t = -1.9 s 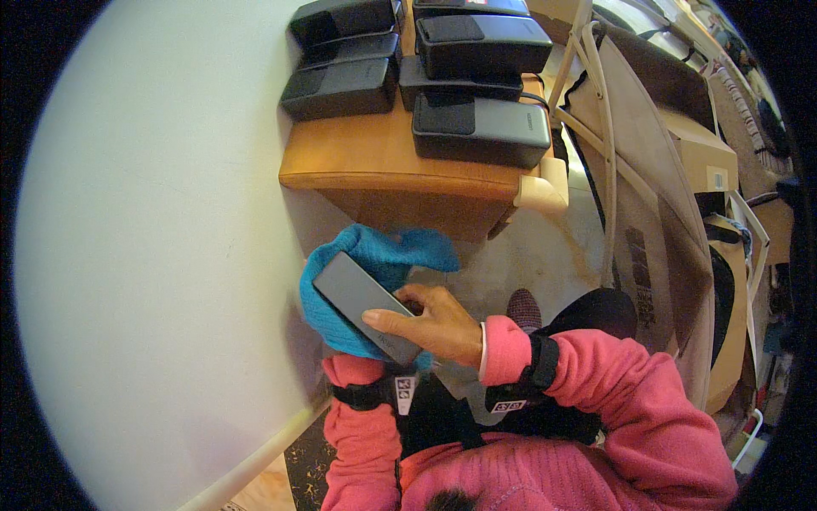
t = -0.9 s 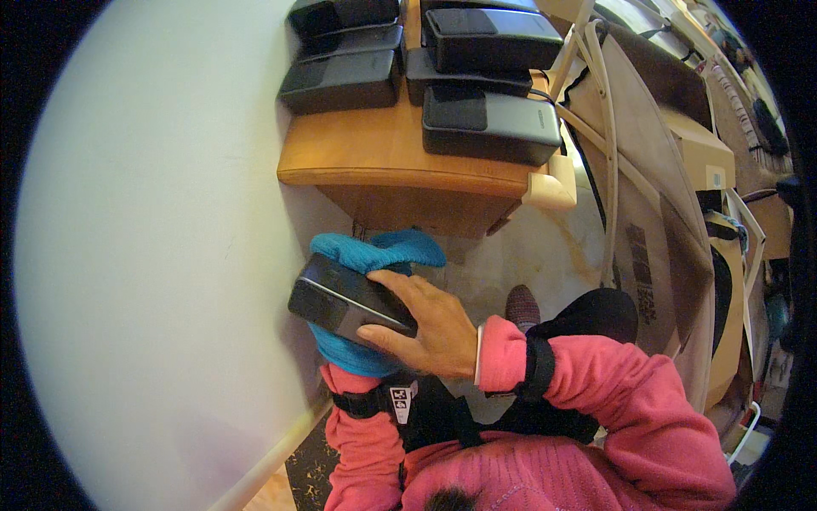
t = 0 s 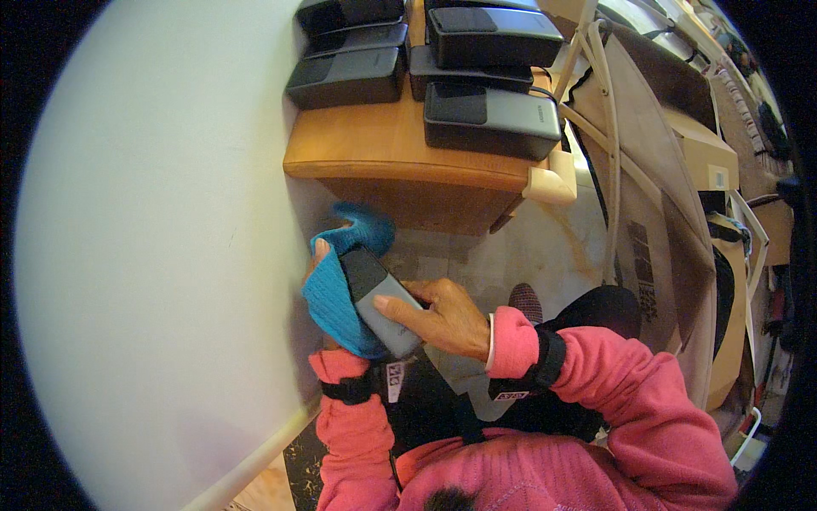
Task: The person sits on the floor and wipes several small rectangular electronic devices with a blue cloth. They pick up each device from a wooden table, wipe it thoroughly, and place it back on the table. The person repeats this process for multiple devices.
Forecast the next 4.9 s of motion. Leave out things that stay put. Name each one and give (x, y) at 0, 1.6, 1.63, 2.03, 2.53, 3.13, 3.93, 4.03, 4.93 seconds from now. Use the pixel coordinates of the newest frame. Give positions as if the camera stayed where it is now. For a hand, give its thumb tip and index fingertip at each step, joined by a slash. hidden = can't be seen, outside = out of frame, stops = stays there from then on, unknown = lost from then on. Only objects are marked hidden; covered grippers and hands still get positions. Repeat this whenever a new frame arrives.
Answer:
blue cloth: (332, 291) (364, 266) (367, 266) (328, 283) (381, 320) (349, 307) (394, 290) (400, 291) (397, 303)
gray and black power bank: (380, 301) (398, 304) (399, 304) (371, 280) (373, 263) (367, 279) (337, 290) (342, 289) (389, 311)
left hand: (325, 247)/(357, 248) (353, 231)/(339, 226) (355, 233)/(341, 224) (334, 279)/(335, 257) (368, 297)/(382, 268) (340, 298)/(359, 275) (358, 310)/(350, 292) (327, 302)/(341, 282) (359, 294)/(374, 276)
right hand: (381, 304)/(391, 305) (385, 311)/(408, 286) (385, 309)/(407, 286) (377, 292)/(384, 272) (378, 279)/(389, 248) (376, 331)/(374, 257) (409, 244)/(402, 264) (408, 238)/(397, 249) (388, 273)/(373, 247)

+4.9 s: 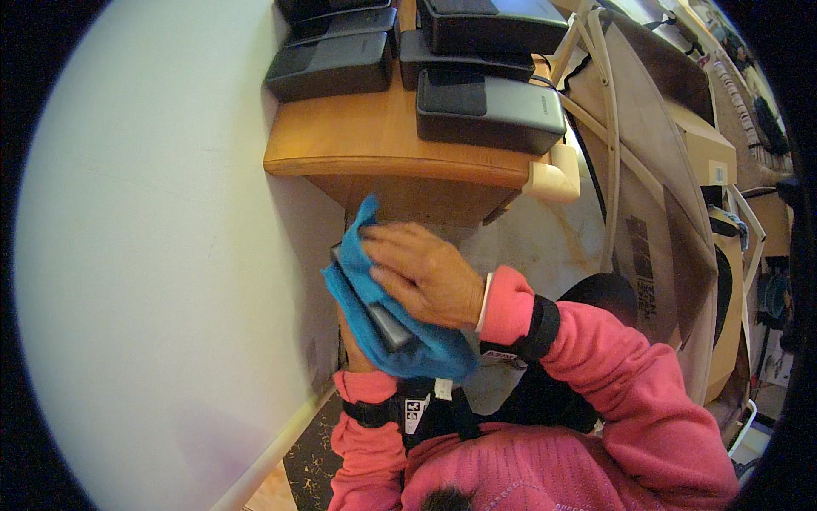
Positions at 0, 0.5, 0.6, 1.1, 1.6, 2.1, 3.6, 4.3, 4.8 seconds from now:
blue cloth: (389, 307) (371, 311) (368, 310) (337, 300) (369, 317) (414, 283) (391, 346) (350, 322) (336, 300)
gray and black power bank: (380, 313) (399, 321) (399, 311) (342, 256) (397, 306) (396, 315) (367, 284) (356, 277) (373, 290)
left hand: (349, 296)/(364, 277) (366, 297)/(368, 277) (360, 292)/(377, 273) (350, 298)/(353, 283) (351, 288)/(382, 265) (346, 282)/(386, 267) (345, 294)/(361, 267) (314, 292)/(349, 261) (325, 290)/(349, 272)
right hand: (378, 278)/(361, 250) (370, 290)/(357, 259) (376, 264)/(369, 236) (380, 347)/(357, 322) (384, 251)/(384, 237) (388, 256)/(383, 247) (400, 275)/(389, 249) (376, 320)/(380, 259) (372, 293)/(377, 271)

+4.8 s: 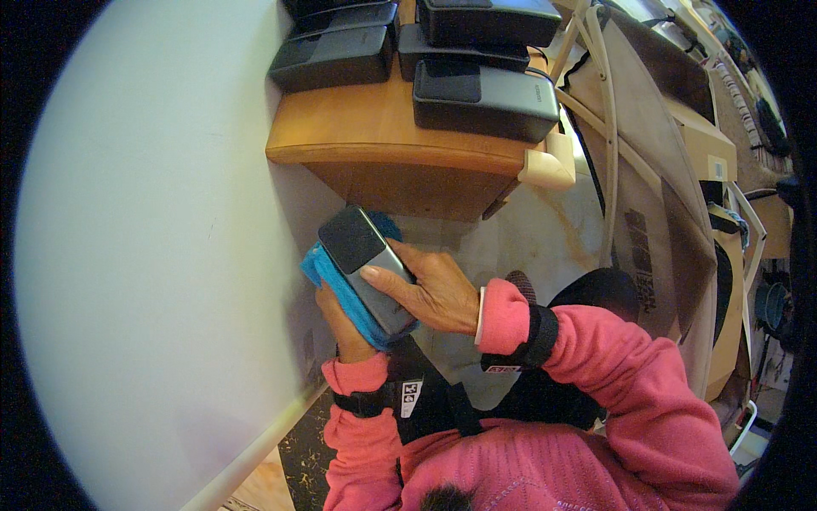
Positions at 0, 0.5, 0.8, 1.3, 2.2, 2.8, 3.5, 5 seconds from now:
blue cloth: (334, 284) (342, 228) (321, 254) (361, 235) (382, 272) (348, 248) (315, 280) (381, 341)
gray and black power bank: (370, 272) (368, 300) (376, 282) (384, 223) (395, 240) (373, 312) (370, 311) (378, 301)
left hand: (324, 273)/(348, 257) (298, 261)/(318, 243) (315, 250)/(330, 249) (420, 277)/(383, 237) (368, 267)/(365, 241) (343, 282)/(358, 263) (303, 281)/(330, 249) (330, 310)/(363, 278)
right hand: (369, 273)/(376, 255) (371, 276)/(365, 308) (375, 260)/(367, 291) (395, 240)/(384, 276) (386, 250)/(387, 284) (366, 324)/(367, 310) (379, 334)/(374, 271) (392, 337)/(389, 266)

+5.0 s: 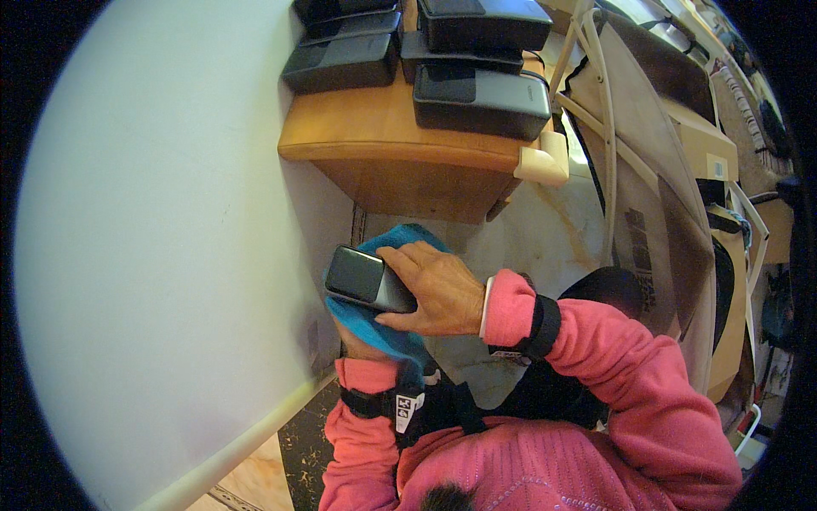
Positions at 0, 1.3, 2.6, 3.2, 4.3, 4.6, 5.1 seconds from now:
blue cloth: (377, 326) (365, 299) (344, 200) (340, 216) (334, 172) (330, 178) (326, 174)
gray and black power bank: (373, 282) (350, 243) hidden (372, 246) hidden outside outside
left hand: (328, 293)/(361, 263) (332, 252)/(351, 227) (429, 259)/(424, 220) (304, 222)/(323, 211) (307, 155)/(309, 153) (277, 163)/(295, 161) (268, 162)/(292, 154)
right hand: (385, 318)/(384, 249) (366, 280)/(350, 206) (380, 241)/(367, 220) (367, 279)/(364, 230) outside outside outside

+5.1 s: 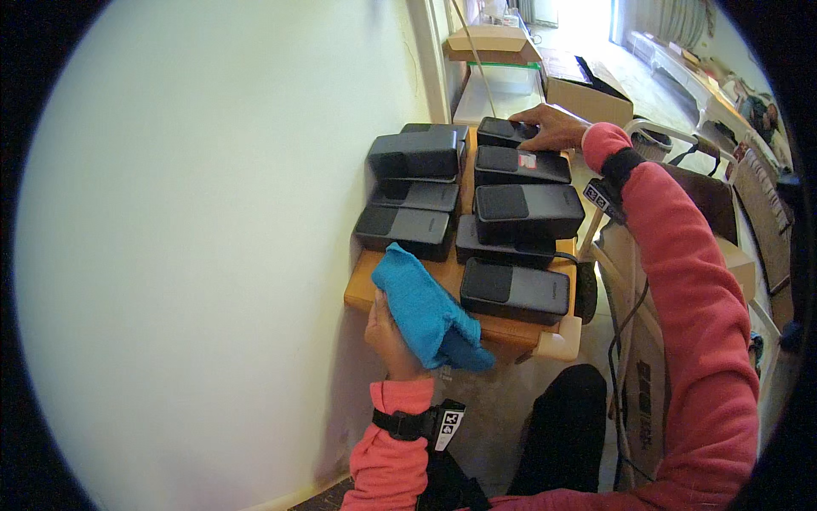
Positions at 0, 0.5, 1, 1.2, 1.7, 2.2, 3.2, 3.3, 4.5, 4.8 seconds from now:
blue cloth: (424, 310) (426, 311) (427, 309) (432, 310) (428, 341) (436, 335) (380, 340) (376, 339) (446, 306) (398, 301)
gray and black power bank: (508, 133) (511, 135) (543, 136) stops
gray and black power bank: (402, 231) (402, 231) (402, 231) (402, 231) (402, 231) (430, 236) (440, 354) (441, 357) (464, 343) (448, 355)
left hand: (381, 292)/(396, 285) (382, 291)/(398, 285) (378, 290)/(398, 279) (383, 296)/(405, 281) (442, 352)/(429, 333) (452, 357)/(439, 340) (408, 339)/(412, 320) (397, 342)/(405, 325) (437, 364)/(430, 333) (383, 346)/(382, 323)
right hand: (518, 150)/(507, 127) (511, 144)/(509, 126) (509, 142)/(513, 119) (500, 129)/(505, 101) (448, 226)/(456, 206) (455, 234)/(473, 203) (442, 365)/(472, 334) (443, 376)/(471, 341) (448, 381)/(472, 336) (439, 398)/(463, 348)

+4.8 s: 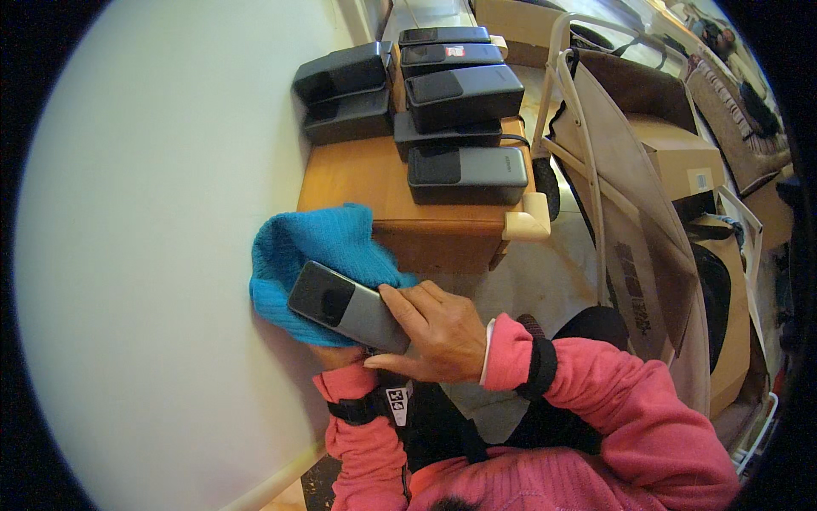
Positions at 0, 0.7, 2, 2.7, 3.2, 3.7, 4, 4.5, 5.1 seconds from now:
blue cloth: (319, 255) (342, 250) (352, 264) (364, 260) (353, 252) (389, 247) (367, 253) (380, 252) (395, 260)
gray and black power bank: (350, 308) (350, 291) (361, 321) (367, 311) (361, 310) (368, 293) (364, 310) (379, 322) (378, 333)
left hand: (313, 309)/(311, 284) (307, 323)/(337, 274) (317, 304)/(331, 288) (332, 320)/(349, 293) (310, 303)/(323, 275) (335, 314)/(362, 279) (298, 290)/(338, 269) (312, 301)/(343, 282) (380, 342)/(383, 332)
right hand: (377, 357)/(390, 292) (369, 335)/(396, 281) (380, 340)/(375, 319) (390, 316)/(381, 320) (380, 355)/(401, 318) (383, 338)/(402, 286) (374, 355)/(399, 308) (376, 336)/(392, 328) (379, 351)/(388, 337)

